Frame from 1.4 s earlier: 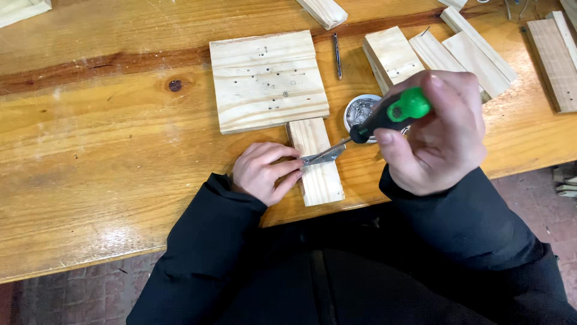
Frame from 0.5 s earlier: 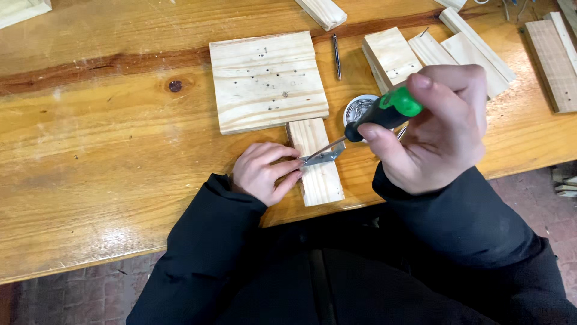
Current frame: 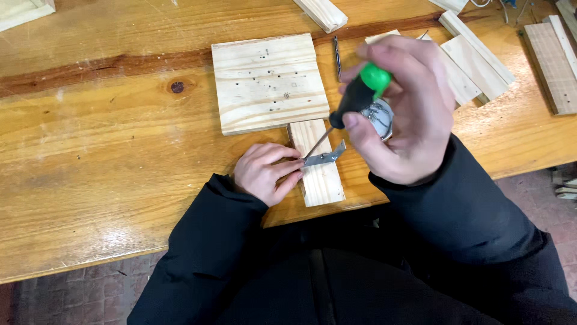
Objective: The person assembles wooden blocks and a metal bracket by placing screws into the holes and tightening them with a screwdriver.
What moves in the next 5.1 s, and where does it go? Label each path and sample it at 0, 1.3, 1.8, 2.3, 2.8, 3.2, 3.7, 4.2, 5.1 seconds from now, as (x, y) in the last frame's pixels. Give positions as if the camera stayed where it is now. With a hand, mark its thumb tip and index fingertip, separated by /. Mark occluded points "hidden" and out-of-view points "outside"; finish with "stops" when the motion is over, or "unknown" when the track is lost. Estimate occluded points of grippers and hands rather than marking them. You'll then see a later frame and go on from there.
green and black screwdriver: (352, 102) (348, 86) (339, 106) (341, 110) (340, 103) (339, 96) (342, 101) (349, 102) (349, 99)
right hand: (353, 110)/(379, 58) (337, 92)/(374, 43) (328, 119)/(365, 82) (318, 122)/(362, 80) (317, 117)/(361, 64) (324, 111)/(357, 57) (321, 112)/(366, 67) (328, 112)/(380, 70) (334, 114)/(375, 66)

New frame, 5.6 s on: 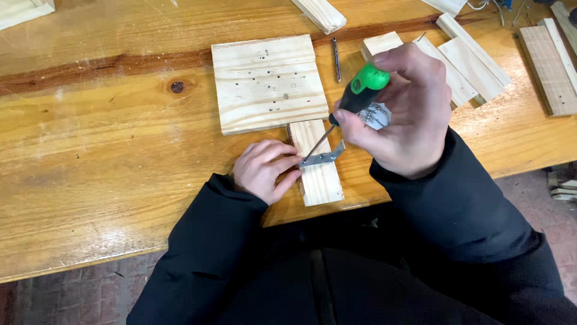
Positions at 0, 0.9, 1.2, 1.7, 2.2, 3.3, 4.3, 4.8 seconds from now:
green and black screwdriver: (353, 100) (349, 91) (357, 95) (356, 94) (378, 93) (350, 142) (349, 155) (349, 155)
wooden block with metal bracket: (316, 162) (316, 162) (317, 163) (315, 165) (314, 172) (303, 160) (299, 124) (353, 72)
left hand: (301, 170)/(300, 160) (300, 170)/(300, 159) (301, 169)/(301, 161) (302, 168)/(302, 159) (301, 168)/(302, 158) (297, 191)/(292, 142) (276, 144)/(272, 113) (266, 133)/(249, 104)
right hand: (338, 110)/(384, 63) (349, 107)/(373, 49) (345, 101)/(390, 50) (336, 105)/(382, 56) (360, 103)/(399, 62) (347, 149)/(363, 151) (309, 131)/(306, 112) (358, 83)/(369, 59)

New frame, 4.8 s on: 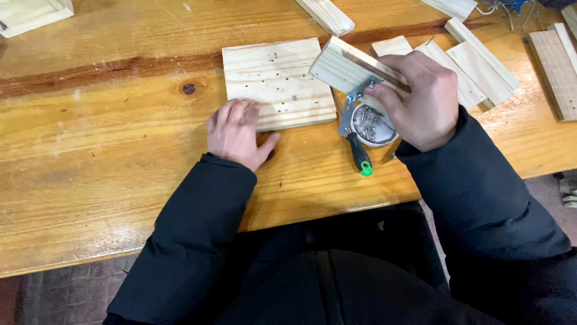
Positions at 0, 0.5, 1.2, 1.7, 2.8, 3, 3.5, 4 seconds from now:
wooden block with metal bracket: (362, 75) (353, 76) (325, 51) (321, 58) (294, 101) (283, 105) stops
square wooden board with holes: (279, 85) (280, 84) (277, 85) (279, 101) (288, 157) stops
left hand: (275, 134)/(260, 106) (293, 115)/(269, 79) (292, 97)/(268, 57) (292, 115)/(269, 67) (276, 164)/(261, 120) (273, 177)/(265, 140) (278, 173)/(266, 143) (284, 175)/(281, 149)
right hand: (368, 86)/(378, 63) (361, 85)/(367, 64) (334, 59)/(336, 39) (331, 64)/(333, 44) (305, 104)/(301, 88) (295, 108)/(292, 89) (290, 108)/(285, 90) (291, 112)/(285, 90)

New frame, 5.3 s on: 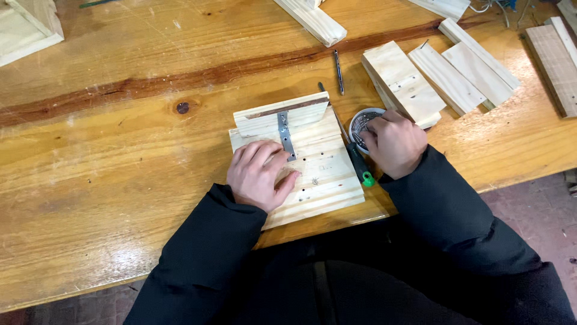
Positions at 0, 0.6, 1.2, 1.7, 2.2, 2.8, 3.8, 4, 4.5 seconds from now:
green and black screwdriver: (354, 156) (354, 156) (354, 156) (354, 156) (354, 156) (354, 156) (354, 156) (357, 154) (378, 136)
small metal screw: hidden hidden hidden (333, 141) (313, 145) (290, 153) stops
right hand: (366, 133)/(370, 128) (360, 128)/(369, 124) (364, 120)/(366, 117) (335, 141)/(327, 137) (311, 143)/(310, 142) (295, 151)/(293, 152) (341, 152)/(344, 144) (355, 174)/(369, 156) (387, 154)/(391, 135)

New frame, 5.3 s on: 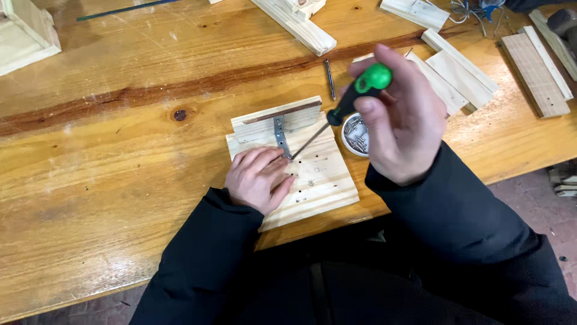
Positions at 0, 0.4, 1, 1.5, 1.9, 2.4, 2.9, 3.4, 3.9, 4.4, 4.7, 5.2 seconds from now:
green and black screwdriver: (347, 104) (327, 102) (295, 93) (289, 93) (281, 101) (284, 101) (291, 102) (293, 103) (289, 97) (305, 98) (296, 94) (289, 93)
right hand: (366, 97)/(379, 51) (333, 95)/(352, 55) (291, 96)/(306, 47) (279, 90)/(293, 48) (280, 106)/(278, 68) (274, 109)/(284, 69) (279, 108)/(300, 75) (295, 111)/(301, 74) (301, 99)/(300, 61) (286, 95)/(309, 66) (301, 96)/(305, 60) (288, 96)/(295, 54)

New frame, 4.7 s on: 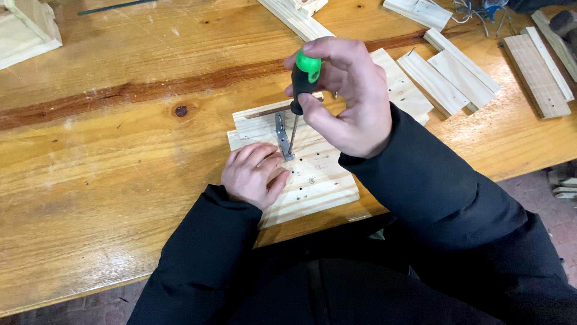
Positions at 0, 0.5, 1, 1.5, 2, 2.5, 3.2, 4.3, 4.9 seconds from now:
green and black screwdriver: (302, 90) (295, 89) (337, 88) (408, 139) (377, 159) (372, 164) (369, 163) (370, 177) (370, 177)
right hand: (306, 92)/(311, 56) (293, 93)/(300, 50) (331, 86)/(351, 53) (389, 161)/(410, 160) (358, 173)/(373, 170) (359, 177)/(374, 180) (360, 177)/(375, 177) (350, 142)/(354, 138) (332, 150)/(332, 147)

